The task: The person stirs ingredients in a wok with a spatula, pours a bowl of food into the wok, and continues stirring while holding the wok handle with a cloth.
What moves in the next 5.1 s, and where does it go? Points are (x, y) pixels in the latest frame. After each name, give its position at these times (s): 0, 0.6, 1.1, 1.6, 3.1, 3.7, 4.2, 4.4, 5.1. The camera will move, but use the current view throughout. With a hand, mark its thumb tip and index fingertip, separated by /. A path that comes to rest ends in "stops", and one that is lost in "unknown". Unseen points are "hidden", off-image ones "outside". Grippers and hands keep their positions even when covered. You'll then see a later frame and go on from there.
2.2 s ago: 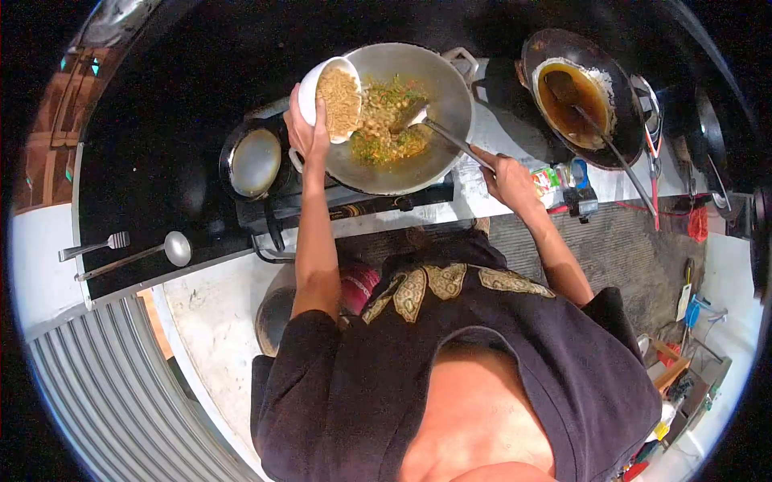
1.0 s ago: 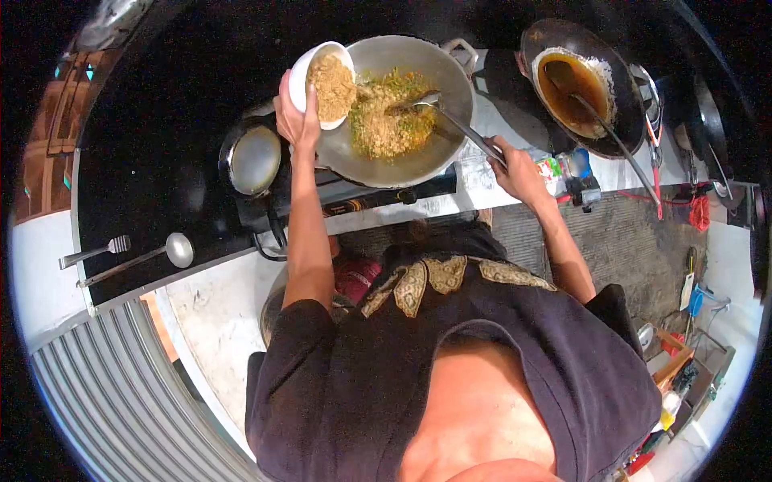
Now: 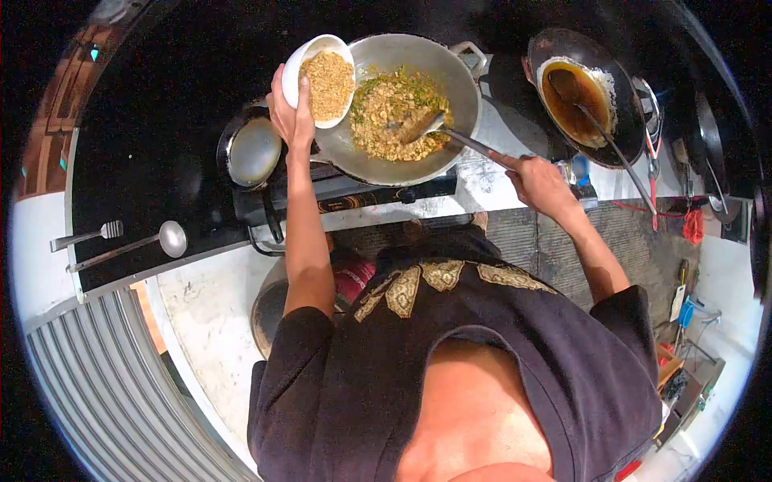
white bowl: (318, 81) (325, 86) (323, 86) (325, 92) (351, 88) (349, 69) (362, 63) (367, 56) (351, 66)
metal spatula with dark handle: (456, 136) (424, 121) (433, 128) (448, 115) (454, 145) stops
left hand: (305, 78)/(281, 67) (313, 82)/(288, 68) (315, 82)/(286, 67) (318, 89)/(290, 72) (344, 90)/(319, 61) (346, 86)/(333, 51) (358, 87)/(349, 47) (355, 75)/(344, 37) (344, 80)/(322, 48)
right hand: (514, 175)/(496, 151) (460, 152)/(443, 131) (479, 159)/(465, 139) (509, 143)/(496, 134) (472, 156)/(477, 127) (373, 38)/(363, 32) (388, 40)/(374, 30) (393, 24)/(379, 22) (431, 73)/(438, 48)

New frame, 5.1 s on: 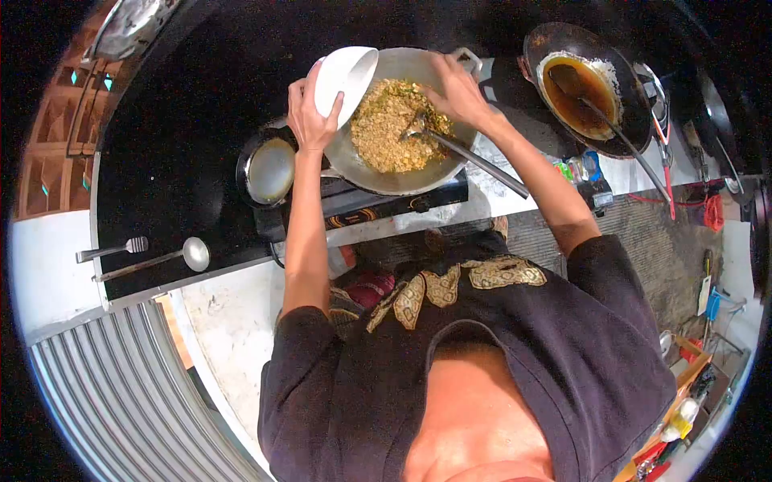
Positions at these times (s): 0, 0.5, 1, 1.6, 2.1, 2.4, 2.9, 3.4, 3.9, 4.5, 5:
white bowl: (345, 84) (331, 133) (475, 254) (514, 169) (511, 162) stops
blue pot-holder cloth: hidden hidden hidden hidden outside outside outside outside outside outside (483, 463)
left hand: (343, 98)/(319, 70) (285, 155)/(296, 140) (432, 242)/(442, 240) (493, 177)/(489, 181) (495, 269)/(485, 262) (421, 394)/(422, 389) outside/(413, 480) outside outside outside (471, 466)/(473, 453)
right hand: (425, 82)/(428, 58) (460, 203)/(464, 168) (542, 257)/(539, 261) (610, 301)/(611, 306) (546, 219)/(548, 220) (503, 268)/(506, 265) (469, 347)/(470, 342) (378, 456)/(368, 449) (379, 455)/(382, 439) (400, 476)/(398, 472) (499, 467)/(494, 462)

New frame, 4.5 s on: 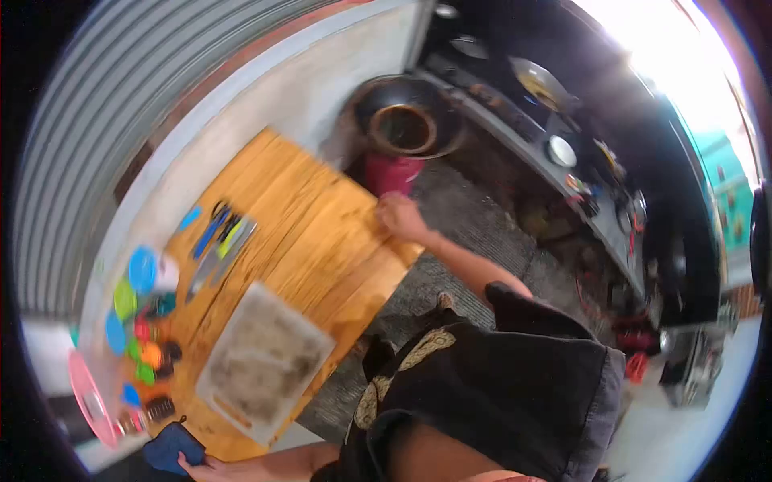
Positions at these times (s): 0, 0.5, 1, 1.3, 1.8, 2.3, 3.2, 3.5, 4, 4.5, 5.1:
metal spatula with dark handle: (561, 112) (561, 112) (561, 112) (558, 104) (571, 86) (565, 86) (563, 80) (574, 83) (560, 96) (562, 85) (553, 102)
blue pot-holder cloth: (172, 448) (547, 189) (521, 98) (509, 61) (499, 51) (509, 60) stops
left hand: (187, 449)/(179, 447) (533, 191)/(531, 188) (523, 85)/(520, 91) (513, 50)/(510, 54) (506, 44)/(499, 47) (513, 56)/(507, 56) stops
right hand: (384, 212)/(385, 205) (554, 215)/(550, 205) (583, 126)/(590, 120) (569, 122)/(570, 111) (590, 97)/(586, 92) (581, 91)/(579, 92) (583, 88)/(582, 85) (584, 82)/(586, 80) (571, 102)/(572, 104) (579, 97)/(577, 95) (566, 110)/(565, 113)

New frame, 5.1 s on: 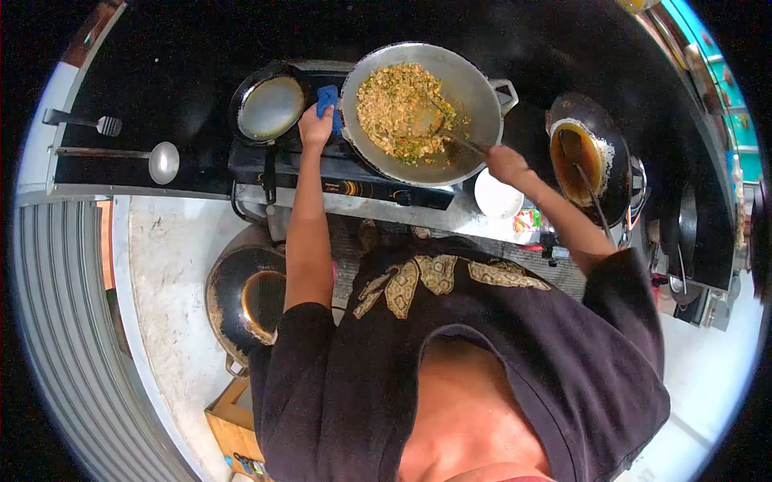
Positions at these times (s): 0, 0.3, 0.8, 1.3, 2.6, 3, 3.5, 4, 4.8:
metal spatula with dark handle: (456, 140) (462, 136) (458, 141) (482, 86) (425, 92) (487, 116) (454, 130) (460, 135) (467, 135)
right hand: (486, 156)/(487, 155) (493, 154)/(495, 153) (485, 155)/(489, 154) (519, 89)/(521, 88) (462, 72)/(441, 70) (543, 136)/(535, 123) (487, 147)/(489, 146) (495, 152)/(491, 148) (496, 139)/(500, 137)

